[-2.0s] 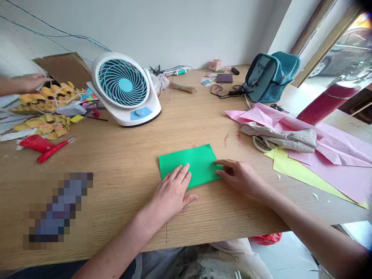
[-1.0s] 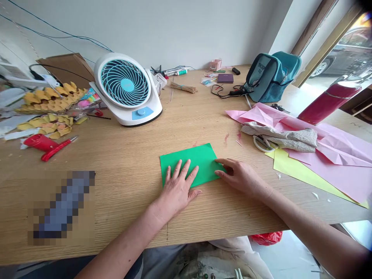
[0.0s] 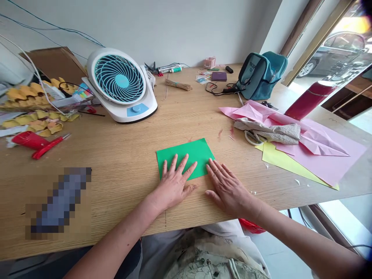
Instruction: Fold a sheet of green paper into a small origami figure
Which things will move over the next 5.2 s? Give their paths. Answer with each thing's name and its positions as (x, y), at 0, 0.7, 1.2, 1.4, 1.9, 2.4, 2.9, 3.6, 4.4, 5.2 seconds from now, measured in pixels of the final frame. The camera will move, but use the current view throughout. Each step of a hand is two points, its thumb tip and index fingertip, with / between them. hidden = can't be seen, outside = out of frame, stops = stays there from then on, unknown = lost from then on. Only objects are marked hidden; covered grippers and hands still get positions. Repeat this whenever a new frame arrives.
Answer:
green paper sheet: (186, 160) (186, 162) (182, 168) (182, 165) (185, 170) (183, 163) (182, 173) (184, 179) (186, 188) (188, 190)
white-handled scissors: (253, 136) (253, 136) (253, 136) (253, 136) (252, 132) (267, 138) (263, 225) (252, 248) (245, 244) (242, 251)
left hand: (195, 185)/(196, 163) (175, 213)/(171, 180) (176, 193)/(182, 190) (189, 184)/(197, 171) (186, 179)/(186, 161) (177, 166)/(173, 154) (197, 224)/(188, 191) (203, 221)/(193, 190) (217, 199)/(202, 175) (219, 201)/(202, 176)
right hand: (203, 193)/(204, 167) (208, 191)/(207, 167) (225, 159)/(220, 149) (247, 139)/(243, 140) (250, 131)/(253, 130) (265, 136)/(266, 142) (259, 212)/(245, 239) (255, 241)/(239, 267) (256, 234)/(238, 262) (253, 243)/(231, 260)

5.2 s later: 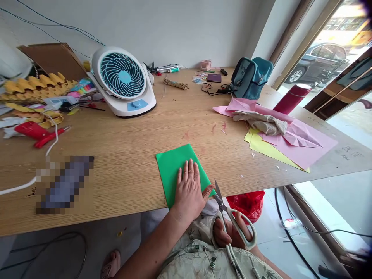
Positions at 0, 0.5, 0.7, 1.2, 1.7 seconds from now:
left hand: (211, 183)/(197, 163) (210, 184)/(197, 164) (212, 186)/(198, 164) (215, 191)/(199, 168) (216, 195)/(199, 171)
right hand: (239, 214)/(221, 230) (236, 219)/(222, 236) (234, 213)/(220, 230) stops

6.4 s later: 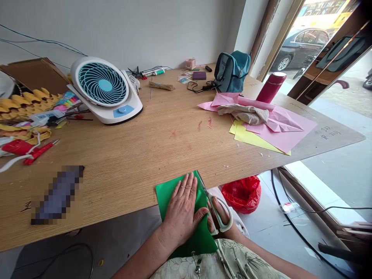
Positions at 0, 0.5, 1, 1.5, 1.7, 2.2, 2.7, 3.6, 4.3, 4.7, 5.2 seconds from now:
green paper sheet: (183, 212) (184, 209) (174, 154) (172, 152) (172, 152) (169, 152) (166, 149) (126, 130) (165, 141) (167, 143) (170, 146)
green paper sheet: hidden hidden hidden hidden hidden hidden hidden (168, 140) (165, 127) (182, 122) (189, 109)
white-handled scissors: (213, 206) (227, 197) (223, 137) (227, 128) stops
left hand: (208, 209)/(197, 179) (204, 200)/(194, 174) (182, 140)/(177, 130) (179, 172)/(177, 149) (172, 165)/(179, 157) (166, 163)/(174, 156) (162, 160)/(171, 152) (106, 138)/(104, 140) (152, 154)/(157, 154) (158, 156)/(161, 158) (168, 160)/(173, 157)
right hand: (215, 199)/(210, 224) (228, 192)/(215, 205) (223, 142)/(228, 145) (210, 142)/(211, 141) (188, 169)/(185, 156) (194, 165)/(186, 158) (196, 157)/(192, 158) (174, 167)/(168, 152) (184, 136)/(186, 131) (192, 117)/(195, 114) (180, 162)/(171, 150)

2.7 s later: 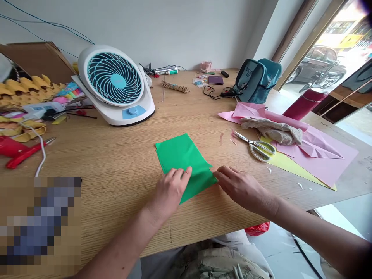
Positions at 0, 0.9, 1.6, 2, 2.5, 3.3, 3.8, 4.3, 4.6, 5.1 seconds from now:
green paper sheet: (185, 165) (142, 139) (190, 160) (191, 161) (193, 164) (199, 173) (199, 165) stops
green paper sheet: hidden (190, 156) (183, 137) (200, 131) (210, 118) stops
left hand: (180, 179)/(191, 170) (117, 149)/(115, 152) (174, 176)/(181, 178) (180, 178)/(183, 181) (191, 183)/(197, 180) (193, 187)/(201, 185) (194, 180)/(197, 184) (194, 174)/(190, 184) (192, 170)/(187, 178) (192, 170)/(186, 178)
right hand: (222, 180)/(216, 180) (196, 192)/(188, 170) (203, 149)/(205, 143) (212, 127)/(215, 123) (205, 187)/(195, 169) (240, 179)/(230, 176) (238, 181)/(228, 174) (238, 181)/(229, 174) (238, 179)/(229, 172) (236, 174)/(233, 176)

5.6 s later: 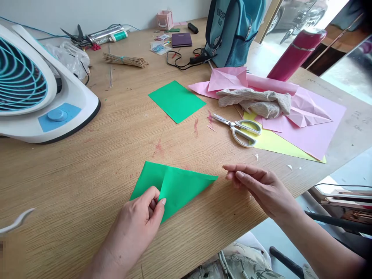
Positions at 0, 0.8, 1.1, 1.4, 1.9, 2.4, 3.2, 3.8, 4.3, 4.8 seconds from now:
left hand: (162, 199)/(154, 212) (163, 199)/(154, 213) (162, 197)/(158, 211) (164, 193)/(160, 206) (164, 196)/(158, 210) (164, 195)/(158, 208) (161, 196)/(155, 211) (162, 195)/(155, 208) (162, 193)/(157, 207) (162, 190)/(160, 205)
right hand: (236, 173)/(223, 167) (217, 180)/(217, 184) (216, 179)/(218, 183) (218, 179)/(218, 183) (225, 181)/(219, 179) (222, 203)/(210, 181) (220, 200)/(211, 177) (219, 199)/(212, 178) (219, 198)/(211, 178) (219, 196)/(210, 173)

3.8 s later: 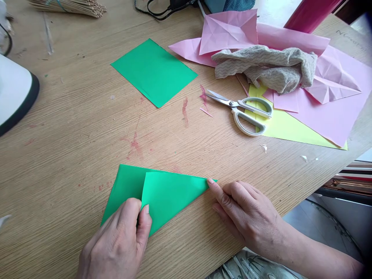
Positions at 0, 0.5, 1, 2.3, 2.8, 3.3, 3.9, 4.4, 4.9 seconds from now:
green paper sheet: (152, 196) (152, 196) (154, 198) (150, 199) (146, 202) (147, 203) (150, 202) (151, 201) (153, 198)
left hand: (144, 210)/(138, 225) (144, 209)/(140, 226) (142, 208)/(142, 225) (154, 203)/(181, 179) (162, 208)/(184, 182) (190, 215)/(193, 182) (225, 224)/(211, 175) (218, 229)/(193, 185) (213, 240)/(177, 196)

